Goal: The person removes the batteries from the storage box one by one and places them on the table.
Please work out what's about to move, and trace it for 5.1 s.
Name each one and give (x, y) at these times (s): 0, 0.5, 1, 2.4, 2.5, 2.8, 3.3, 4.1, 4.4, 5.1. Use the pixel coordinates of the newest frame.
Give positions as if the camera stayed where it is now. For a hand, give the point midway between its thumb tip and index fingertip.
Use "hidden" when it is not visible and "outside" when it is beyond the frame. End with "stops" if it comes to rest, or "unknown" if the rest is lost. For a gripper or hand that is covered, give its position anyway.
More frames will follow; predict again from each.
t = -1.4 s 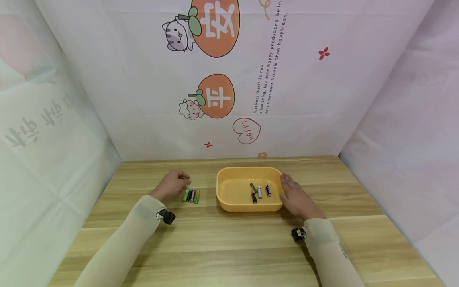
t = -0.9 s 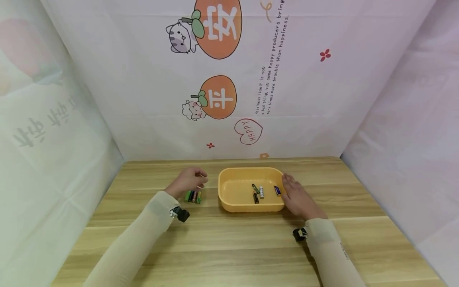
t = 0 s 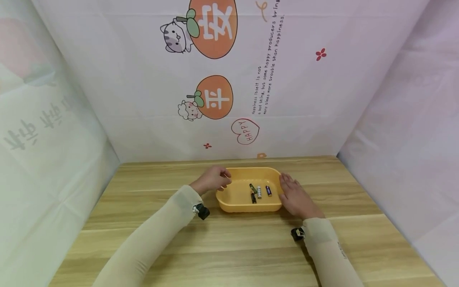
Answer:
left hand: (236, 181) (241, 184) (247, 188) (251, 199) (251, 199) (256, 200) (259, 200) (256, 200) (249, 197) (247, 197)

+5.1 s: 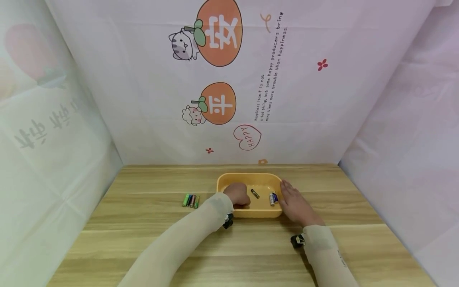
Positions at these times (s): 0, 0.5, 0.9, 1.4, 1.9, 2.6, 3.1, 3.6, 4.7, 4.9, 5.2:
black and gold battery: hidden hidden (246, 195) (241, 192) (234, 190) (222, 188) (211, 188) (199, 190) (180, 196) stops
left hand: (247, 202) (248, 200) (249, 197) (248, 193) (240, 190) (229, 188) (217, 187) (205, 189) (186, 193) (186, 196) (186, 197)

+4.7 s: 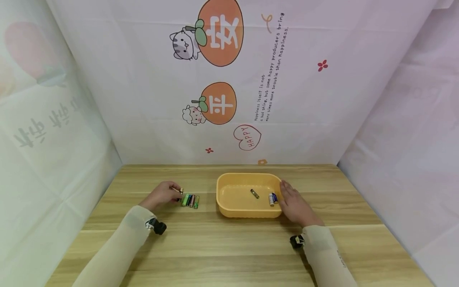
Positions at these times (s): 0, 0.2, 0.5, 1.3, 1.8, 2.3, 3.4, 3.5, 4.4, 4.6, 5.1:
left hand: (186, 193) (185, 196) (186, 197) (187, 197) (186, 197) (185, 194) (202, 181) (204, 180) (226, 177) (232, 179) (246, 184)

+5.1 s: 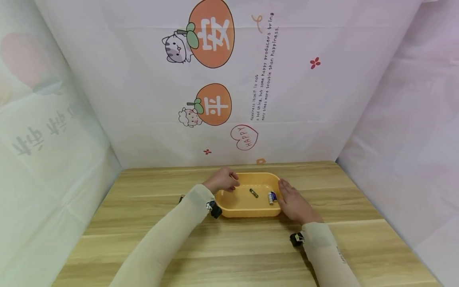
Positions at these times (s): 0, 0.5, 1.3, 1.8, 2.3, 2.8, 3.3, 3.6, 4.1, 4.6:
left hand: (243, 183) (250, 186) (258, 191) (258, 195) (256, 198) (250, 197) (254, 195) (253, 197) (258, 191) (255, 188)

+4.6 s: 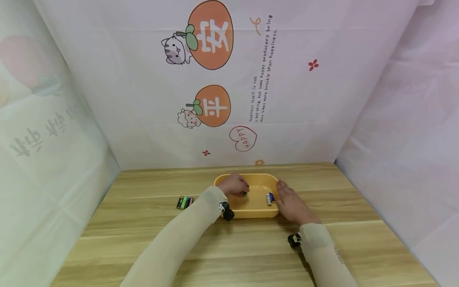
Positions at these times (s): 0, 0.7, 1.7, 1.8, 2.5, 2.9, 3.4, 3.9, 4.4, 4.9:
green and black battery: (245, 192) (239, 188) (224, 186) (224, 187) (213, 188) (207, 188) (196, 191) (187, 194) (180, 197) (176, 200)
left hand: (254, 189) (247, 184) (232, 181) (231, 182) (221, 182) (214, 184) (203, 186) (193, 188) (187, 190) (182, 195)

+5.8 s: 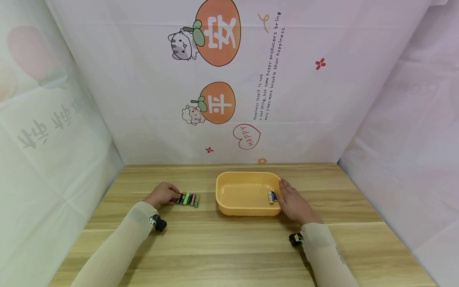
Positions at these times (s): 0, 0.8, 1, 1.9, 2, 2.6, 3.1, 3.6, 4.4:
left hand: (185, 194) (183, 188) (185, 186) (205, 176) (207, 175) (226, 175) (242, 178) (252, 185) (274, 195)

